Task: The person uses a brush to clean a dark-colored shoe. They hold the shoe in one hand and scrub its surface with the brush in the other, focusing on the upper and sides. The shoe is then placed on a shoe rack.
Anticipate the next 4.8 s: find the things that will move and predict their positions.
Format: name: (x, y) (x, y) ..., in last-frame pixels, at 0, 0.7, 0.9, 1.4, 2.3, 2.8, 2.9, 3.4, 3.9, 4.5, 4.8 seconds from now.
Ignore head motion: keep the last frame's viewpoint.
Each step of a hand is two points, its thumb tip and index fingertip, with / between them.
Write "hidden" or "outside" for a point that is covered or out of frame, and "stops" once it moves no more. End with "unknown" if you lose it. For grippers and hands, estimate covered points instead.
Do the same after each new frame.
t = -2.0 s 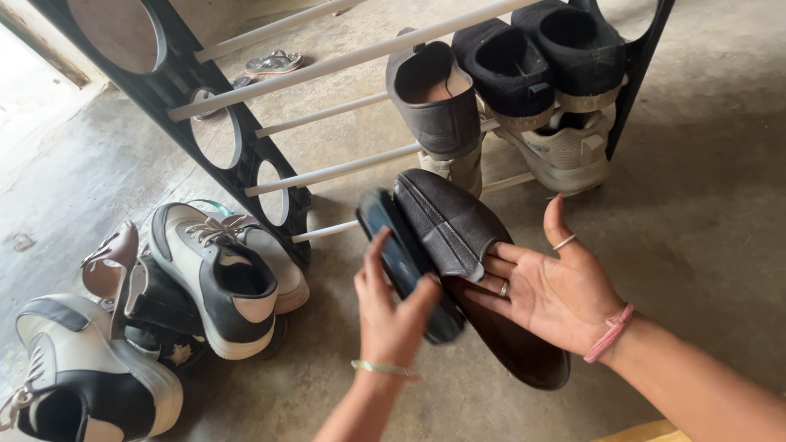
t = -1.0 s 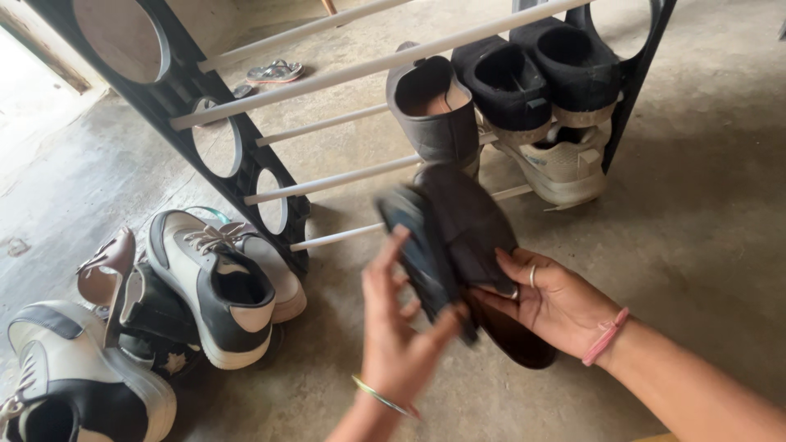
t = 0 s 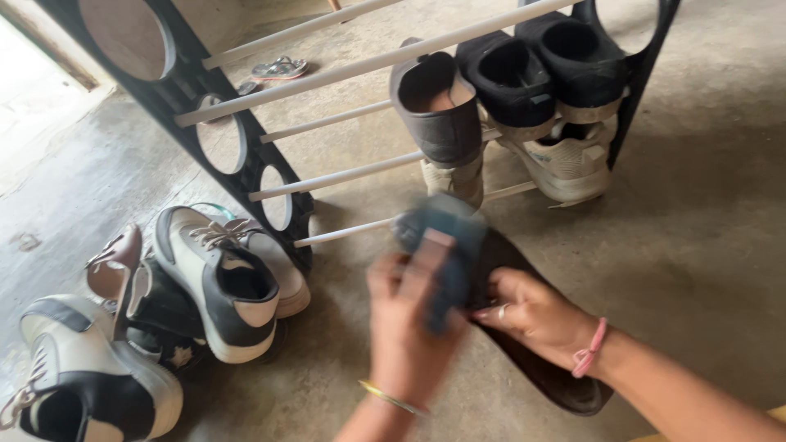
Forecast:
dark brown leather loafer: (510, 304) (530, 299) (511, 308) (512, 306) (540, 245) (584, 241) (576, 247) (572, 262) (563, 264) (587, 253) (591, 249)
dark shoe brush: (445, 268) (445, 256) (395, 256) (408, 262) (448, 273) (404, 263) (417, 267) (418, 285) (438, 276) (499, 292) (427, 300)
left hand: (448, 310)/(440, 234) (457, 307)/(443, 228) (418, 292)/(389, 217) (430, 301)/(408, 225) (464, 320)/(439, 231) (427, 294)/(396, 226) (435, 303)/(416, 232) (430, 312)/(425, 247) (442, 323)/(447, 250) (477, 353)/(490, 271) (442, 314)/(430, 253)
right hand: (477, 312)/(461, 291) (513, 313)/(488, 287) (507, 331)/(476, 299) (504, 314)/(475, 282) (570, 213)/(544, 206) (511, 288)/(502, 270) (516, 307)/(493, 283) (522, 323)/(511, 314) (525, 326)/(508, 315) (530, 312)/(505, 296) (539, 297)/(522, 283)

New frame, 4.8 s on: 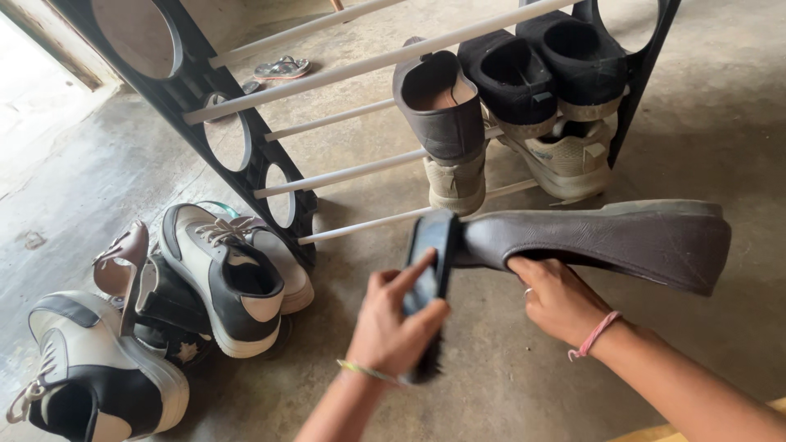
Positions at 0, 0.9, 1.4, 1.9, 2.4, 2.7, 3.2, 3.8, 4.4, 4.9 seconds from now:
dark brown leather loafer: (587, 243) (573, 257) (566, 264) (534, 283) (529, 282) (522, 276) (520, 286) (520, 298) (516, 286) (524, 291)
dark shoe brush: (427, 292) (406, 281) (410, 274) (420, 270) (432, 269) (430, 255) (436, 261) (416, 302) (428, 327) (410, 326)
left hand: (442, 306)/(431, 247) (432, 292)/(416, 239) (433, 299)/(420, 237) (438, 305)/(427, 241) (442, 317)/(438, 250) (442, 302)/(436, 238) (448, 308)/(444, 243) (427, 293)/(406, 262) (432, 310)/(413, 284) (394, 301)/(408, 308)
right hand: (537, 290)/(520, 278) (519, 285)/(516, 272) (505, 293)/(507, 275) (519, 233)/(479, 236) (586, 182)/(478, 229) (578, 188)/(481, 233) (558, 192)/(472, 251) (528, 218)/(481, 260) (545, 339)/(549, 308) (552, 295)/(549, 282)

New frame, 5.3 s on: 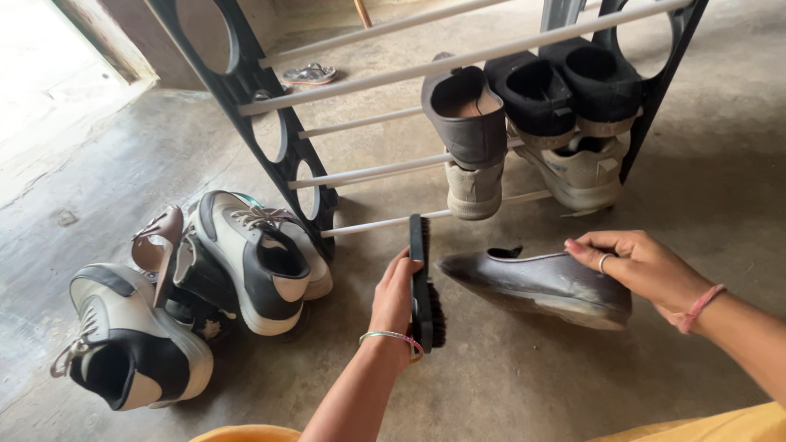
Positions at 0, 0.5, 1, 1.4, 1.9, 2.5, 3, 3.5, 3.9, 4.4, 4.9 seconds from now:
dark brown leather loafer: (540, 285) (520, 266) (521, 262) (524, 266) (523, 267) (524, 268) (528, 270) (522, 270) (516, 266) (518, 264) (524, 269)
dark shoe brush: (424, 282) (532, 284) (505, 279) (427, 277) (430, 279) (419, 284) (431, 278) (449, 275) (532, 302) (536, 308) (510, 296)
left hand: (413, 265)/(419, 249) (537, 338)/(540, 279) (513, 320)/(511, 269) (444, 273)/(435, 242) (449, 277)/(438, 243) (442, 279)/(429, 249) (450, 274)/(438, 243) (467, 289)/(459, 250) (532, 346)/(529, 283) (535, 348)/(535, 288) (512, 335)/(508, 277)
right hand: (572, 250)/(564, 258) (574, 216)/(559, 232) (567, 218)/(561, 233) (554, 225)/(551, 242) (558, 226)/(554, 244) (561, 228)/(559, 245) stops

